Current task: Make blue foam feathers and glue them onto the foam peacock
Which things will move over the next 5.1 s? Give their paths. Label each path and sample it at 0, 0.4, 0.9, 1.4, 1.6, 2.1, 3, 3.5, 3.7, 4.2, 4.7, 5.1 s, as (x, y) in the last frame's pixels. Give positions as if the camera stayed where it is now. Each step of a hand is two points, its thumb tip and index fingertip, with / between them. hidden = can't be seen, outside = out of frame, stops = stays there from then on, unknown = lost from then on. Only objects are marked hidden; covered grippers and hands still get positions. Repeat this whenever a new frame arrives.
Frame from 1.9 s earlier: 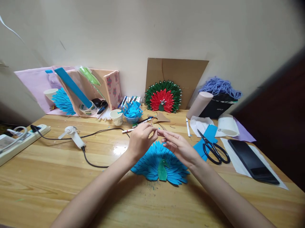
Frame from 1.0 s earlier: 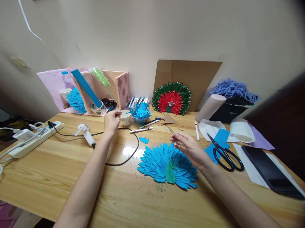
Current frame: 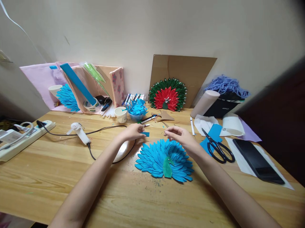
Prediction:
small blue foam feather: (145, 134) (158, 132) (159, 130) (161, 130) (163, 129) (165, 127) (164, 127) (164, 128) (163, 128) (161, 129) (164, 128) (168, 129)
left hand: (147, 137)/(145, 135) (161, 135)/(158, 137) (162, 129)/(160, 136) (162, 126)/(161, 133) (163, 126)/(163, 132) (165, 128)/(165, 126) (166, 129)/(166, 129) (164, 127)/(165, 130) (160, 125)/(162, 132) (164, 126)/(162, 132) (165, 126)/(163, 128) (165, 130)/(169, 127)
right hand: (164, 132)/(164, 133) (162, 130)/(161, 130) (167, 132)/(161, 131) (167, 131)/(161, 129) (169, 129)/(164, 129) (170, 129)/(167, 130) (171, 130)/(169, 130) (171, 132)/(168, 132) (170, 133)/(166, 135) (167, 134)/(162, 134) (167, 129)/(167, 131) (168, 129)/(168, 131)

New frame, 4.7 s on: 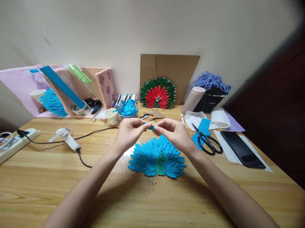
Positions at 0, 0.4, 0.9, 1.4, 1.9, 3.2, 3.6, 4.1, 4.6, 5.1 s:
left hand: (152, 124)/(152, 127) (152, 129)/(157, 126) (152, 128)/(154, 126) (149, 128)/(152, 126) (155, 128)/(156, 130) (153, 127)/(153, 133) (152, 124)/(153, 130) (153, 125)/(152, 129) (152, 132)/(158, 130) (152, 132)/(155, 132)
right hand: (155, 127)/(155, 129) (156, 128)/(156, 130) (158, 128)/(156, 126) (161, 129)/(160, 131) (161, 127)/(161, 128) (157, 134)/(156, 138) (156, 130)/(154, 129) (155, 128)/(156, 131) (155, 131)/(158, 137) (155, 129)/(156, 130)

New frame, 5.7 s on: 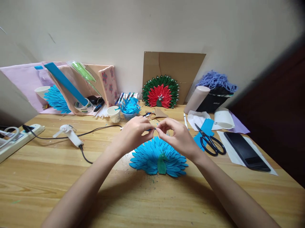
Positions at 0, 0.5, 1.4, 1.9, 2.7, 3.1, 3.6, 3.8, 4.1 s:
small blue foam feather: (154, 129) (150, 130) (142, 134) (104, 157) (59, 156) stops
white hot glue gun: (71, 134) (71, 134) (71, 134) (71, 134) (69, 136) (72, 152) (72, 160) (73, 160) (74, 158)
left hand: (154, 131)/(156, 132) (154, 131)/(153, 132) (135, 135)/(137, 137) (100, 154)/(102, 157) (56, 154)/(59, 155) (53, 156)/(58, 155) (55, 155)/(59, 155) stops
right hand: (159, 130)/(157, 131) (158, 129)/(156, 130) (151, 135)/(150, 138) (108, 156)/(110, 158) (73, 144)/(74, 143) (75, 161)/(75, 159) (76, 168)/(76, 167) (77, 168)/(77, 166) (78, 166)/(79, 166)

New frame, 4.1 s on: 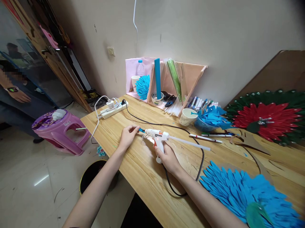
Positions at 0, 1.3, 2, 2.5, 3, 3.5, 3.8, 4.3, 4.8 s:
small blue foam feather: (141, 130) (139, 130) (141, 131) (141, 131) (136, 128) (139, 132) (166, 140) (234, 162) (242, 170)
white hot glue gun: (158, 139) (158, 139) (157, 140) (157, 141) (159, 136) (158, 118) stops
left hand: (140, 127)/(140, 128) (138, 126)/(138, 127) (140, 127)/(140, 129) (139, 127)/(139, 128) (134, 124)/(135, 126) (136, 128)/(138, 129) (166, 133)/(166, 135) (240, 155)/(231, 156) (243, 162)/(234, 162)
right hand: (156, 146)/(153, 145) (156, 148)/(154, 148) (155, 148)/(153, 149) (155, 149)/(152, 149) (156, 143)/(154, 143) (155, 122)/(156, 122) (183, 143)/(180, 138) (261, 184)/(261, 178) (247, 180)/(246, 174)

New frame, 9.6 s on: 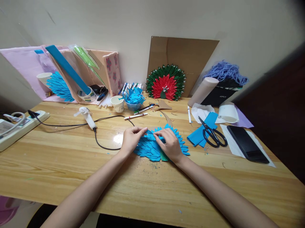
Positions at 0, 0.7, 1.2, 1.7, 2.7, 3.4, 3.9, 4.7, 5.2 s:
small blue foam feather: (150, 133) (147, 131) (125, 130) (71, 132) (68, 136) (68, 136) (67, 136) (58, 147) (123, 142)
white hot glue gun: (88, 117) (88, 117) (88, 117) (83, 119) (83, 136) (85, 135) (86, 135) (82, 119) (84, 118)
left hand: (148, 129)/(148, 131) (146, 127)/(145, 130) (121, 127)/(122, 131) (64, 131)/(70, 132) (62, 135)/(67, 136) (63, 135)/(68, 136) (62, 135)/(67, 136) (49, 154)/(54, 151) (118, 142)/(120, 140)
right hand: (156, 136)/(154, 136) (156, 136)/(154, 136) (163, 125)/(163, 129) (90, 128)/(94, 123) (84, 142)/(86, 145) (84, 142)/(86, 144) (85, 142)/(87, 144) (81, 130)/(87, 126) (174, 123)/(173, 123)

